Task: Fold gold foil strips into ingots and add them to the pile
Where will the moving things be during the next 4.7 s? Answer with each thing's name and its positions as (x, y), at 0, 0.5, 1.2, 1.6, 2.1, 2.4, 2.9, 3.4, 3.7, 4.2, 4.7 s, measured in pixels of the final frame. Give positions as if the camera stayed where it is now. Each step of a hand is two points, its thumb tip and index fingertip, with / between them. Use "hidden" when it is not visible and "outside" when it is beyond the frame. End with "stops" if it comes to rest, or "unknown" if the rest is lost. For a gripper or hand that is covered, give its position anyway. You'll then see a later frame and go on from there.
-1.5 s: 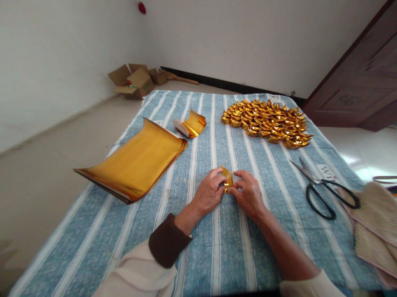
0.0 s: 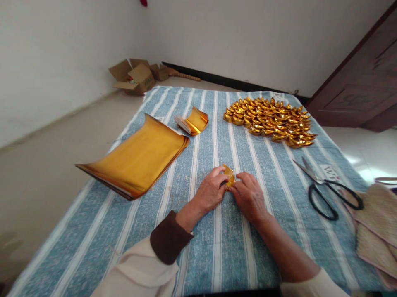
small folded gold foil piece: (229, 177) (229, 177) (229, 178) (228, 177) (228, 177) (227, 176) (222, 181) (217, 178) stops
left hand: (225, 184)/(232, 181) (225, 184)/(233, 183) (224, 183)/(232, 183) (221, 184)/(230, 181) (220, 179)/(228, 176) (220, 177)/(228, 176) (222, 170)/(221, 173) (216, 173)/(215, 177) stops
right hand: (231, 185)/(231, 190) (230, 186)/(230, 190) (226, 188)/(231, 189) (231, 187)/(231, 189) (230, 186)/(231, 189) (229, 185)/(229, 185) (225, 193)/(219, 197) (223, 189)/(222, 191) (221, 184)/(222, 191) (220, 180)/(224, 188) (223, 178)/(226, 186)

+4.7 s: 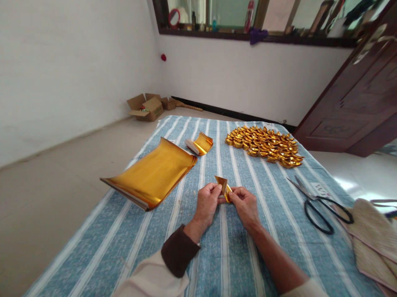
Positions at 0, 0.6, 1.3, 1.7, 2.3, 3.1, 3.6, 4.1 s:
small folded gold foil piece: (224, 189) (224, 188) (224, 187) (225, 189) (225, 187) (231, 201) stops
left hand: (224, 184)/(223, 190) (227, 189)/(225, 193) (228, 191)/(222, 193) (228, 192)/(224, 192) (227, 192)/(225, 193) (230, 202)/(236, 201) (227, 199)/(231, 194) (227, 198)/(227, 200)
right hand: (229, 191)/(232, 199) (226, 196)/(228, 201) (225, 195)/(228, 199) (225, 196)/(230, 192) (226, 195)/(230, 194) (234, 204)/(228, 205) (233, 208)/(227, 211) (233, 208)/(225, 210)

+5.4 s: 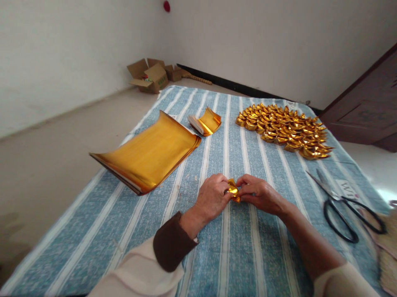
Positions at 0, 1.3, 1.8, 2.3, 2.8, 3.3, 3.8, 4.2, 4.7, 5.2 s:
small folded gold foil piece: (233, 191) (231, 189) (231, 188) (232, 185) (232, 180) (234, 180) (234, 180) (234, 180) (233, 177) (233, 174)
left hand: (232, 193)/(230, 195) (224, 193)/(231, 189) (227, 180)/(228, 184) (229, 182)/(229, 185) (234, 179)/(230, 180) (231, 180)/(230, 179) (231, 179)/(230, 180) (233, 179)/(230, 181) (233, 179)/(228, 177) (232, 173)/(231, 172)
right hand: (238, 196)/(235, 201) (232, 192)/(237, 198) (231, 190)/(236, 197) (232, 190)/(235, 196) (232, 186)/(236, 192) (237, 183)/(242, 192) (235, 185)/(238, 192) (233, 186)/(236, 193) (236, 185)/(238, 181) (239, 182)/(236, 181)

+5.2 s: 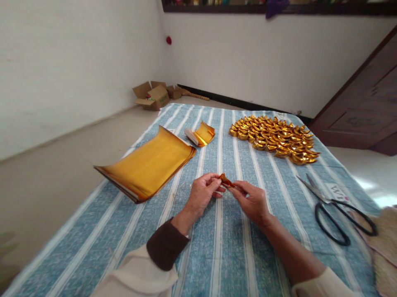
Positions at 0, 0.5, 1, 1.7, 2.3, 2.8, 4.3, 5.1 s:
small folded gold foil piece: (226, 181) (225, 182) (224, 181) (224, 181) (225, 182) (228, 193) (228, 201) (227, 201)
left hand: (224, 180)/(223, 179) (224, 183)/(224, 178) (222, 181)/(216, 180) (226, 183)/(222, 185) (223, 184)/(221, 184) (223, 191)/(224, 195) (223, 192)/(225, 197) (224, 193)/(226, 197)
right hand: (231, 189)/(229, 188) (230, 189)/(230, 190) (230, 190)/(229, 190) (230, 189)/(230, 193) (226, 196)/(229, 191) (232, 184)/(230, 196) (235, 195)/(235, 202) (232, 194)/(234, 201)

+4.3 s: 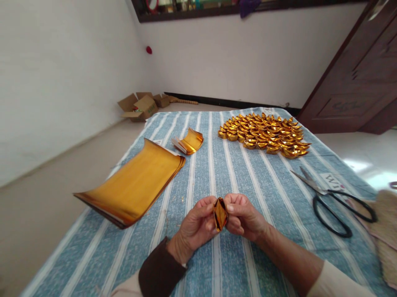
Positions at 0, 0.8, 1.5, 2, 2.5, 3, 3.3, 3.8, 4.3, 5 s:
small folded gold foil piece: (220, 214) (220, 213) (224, 211) (223, 202) (217, 193) stops
left hand: (214, 205)/(217, 210) (215, 205)/(219, 209) (219, 204)/(221, 210) (221, 200)/(220, 204) (212, 193)/(212, 193) (213, 194)/(214, 193) (215, 195)/(216, 193) stops
right hand: (227, 207)/(229, 213) (224, 206)/(228, 211) (230, 197)/(226, 199) (226, 197)/(226, 198) (223, 207)/(221, 198) (223, 207)/(221, 200) (226, 207)/(221, 203) (229, 206)/(222, 203) (229, 206)/(220, 199) (225, 206)/(219, 194)

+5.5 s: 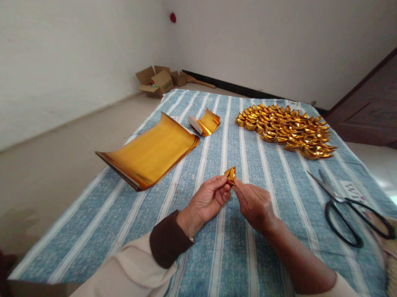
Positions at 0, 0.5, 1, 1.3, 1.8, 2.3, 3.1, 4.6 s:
left hand: (227, 179)/(227, 178) (227, 180)/(228, 177) (222, 176)/(227, 176) (225, 181)/(229, 179) (234, 185)/(232, 181) (229, 178)/(230, 177) (230, 181)/(230, 181) (232, 182)/(232, 181)
right hand: (237, 190)/(231, 179) (239, 187)/(230, 181) (240, 186)/(231, 181) (244, 184)/(234, 180) (237, 188)/(236, 179) stops

